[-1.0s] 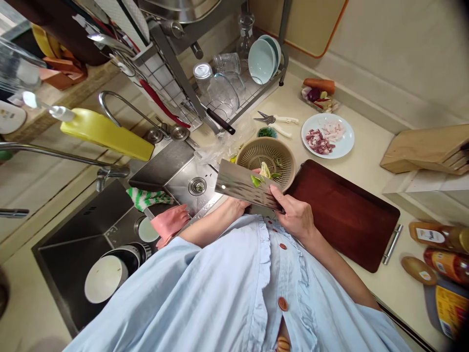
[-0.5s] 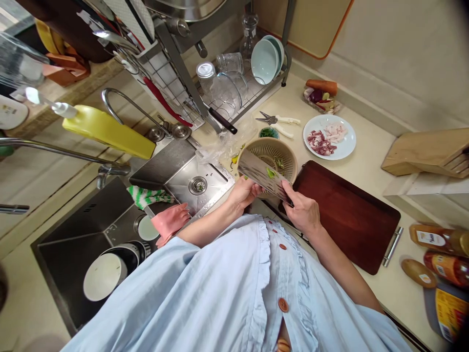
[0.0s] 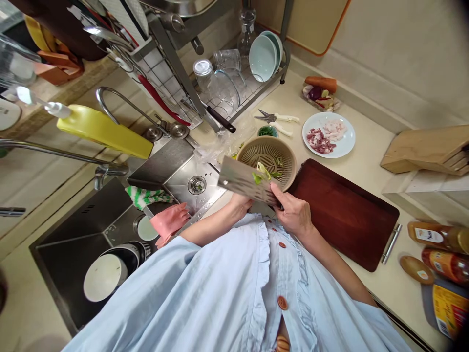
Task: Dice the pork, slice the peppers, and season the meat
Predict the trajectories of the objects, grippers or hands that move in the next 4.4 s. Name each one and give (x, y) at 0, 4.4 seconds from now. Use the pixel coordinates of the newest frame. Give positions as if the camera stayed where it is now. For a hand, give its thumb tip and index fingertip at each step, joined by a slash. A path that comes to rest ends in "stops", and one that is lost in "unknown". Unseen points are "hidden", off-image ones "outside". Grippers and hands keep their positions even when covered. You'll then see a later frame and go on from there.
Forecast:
steel cleaver: (251, 183) (264, 175)

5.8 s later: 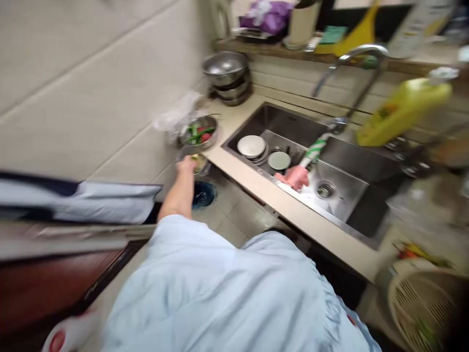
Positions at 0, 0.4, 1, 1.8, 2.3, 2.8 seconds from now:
steel cleaver: hidden outside outside (466, 320) (414, 289) (422, 307)
green pepper: hidden (446, 260) (440, 259) (457, 297) outside (447, 310)

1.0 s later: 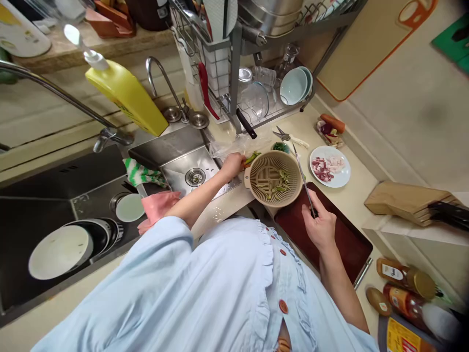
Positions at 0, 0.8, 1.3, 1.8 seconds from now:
steel cleaver: (303, 179) (271, 180) (256, 191) (267, 189)
green pepper: (251, 158) (256, 183) (279, 185) (260, 194)
left hand: (244, 161)/(246, 164) (257, 190)/(258, 180) (271, 192)/(270, 189) (263, 201)/(262, 196)
right hand: (304, 205)/(308, 188) (285, 209)/(285, 191) (277, 213)/(274, 196) (282, 210)/(280, 194)

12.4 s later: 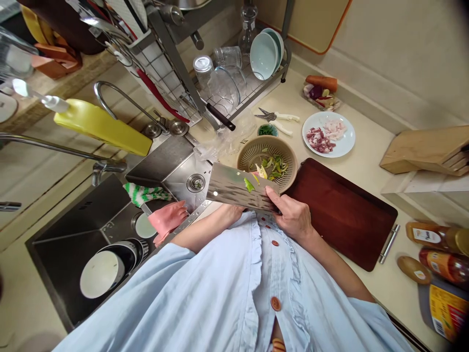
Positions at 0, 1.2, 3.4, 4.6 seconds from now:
steel cleaver: (245, 190) (261, 177) (265, 181) (321, 163)
left hand: (250, 186)/(253, 179) (256, 181)/(254, 177) outside (283, 169)/(291, 167)
right hand: (271, 205)/(265, 188) (283, 199)/(277, 182) (271, 196)/(266, 181) (336, 198)/(341, 178)

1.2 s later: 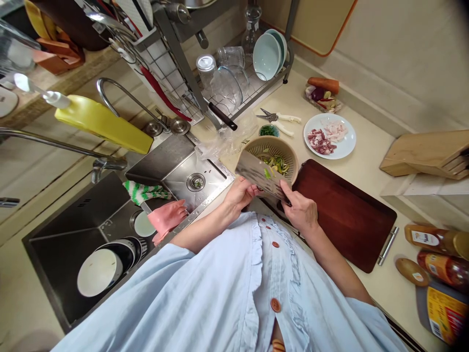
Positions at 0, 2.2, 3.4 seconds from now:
steel cleaver: (262, 177) (266, 181) (323, 164)
left hand: (258, 181)/(256, 177) (76, 351)/outside (284, 169)/(292, 168)
right hand: (284, 200)/(279, 183) (272, 196)/(267, 182) (337, 199)/(343, 179)

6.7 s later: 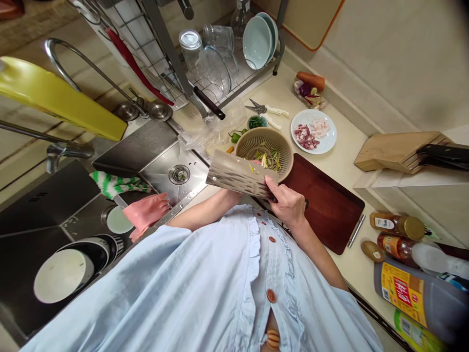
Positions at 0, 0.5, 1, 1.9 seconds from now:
steel cleaver: (243, 176) (245, 173) (255, 170) (298, 169)
right hand: (272, 192)/(265, 178) (273, 192)/(268, 177) (277, 189)/(273, 175) (310, 195)/(312, 177)

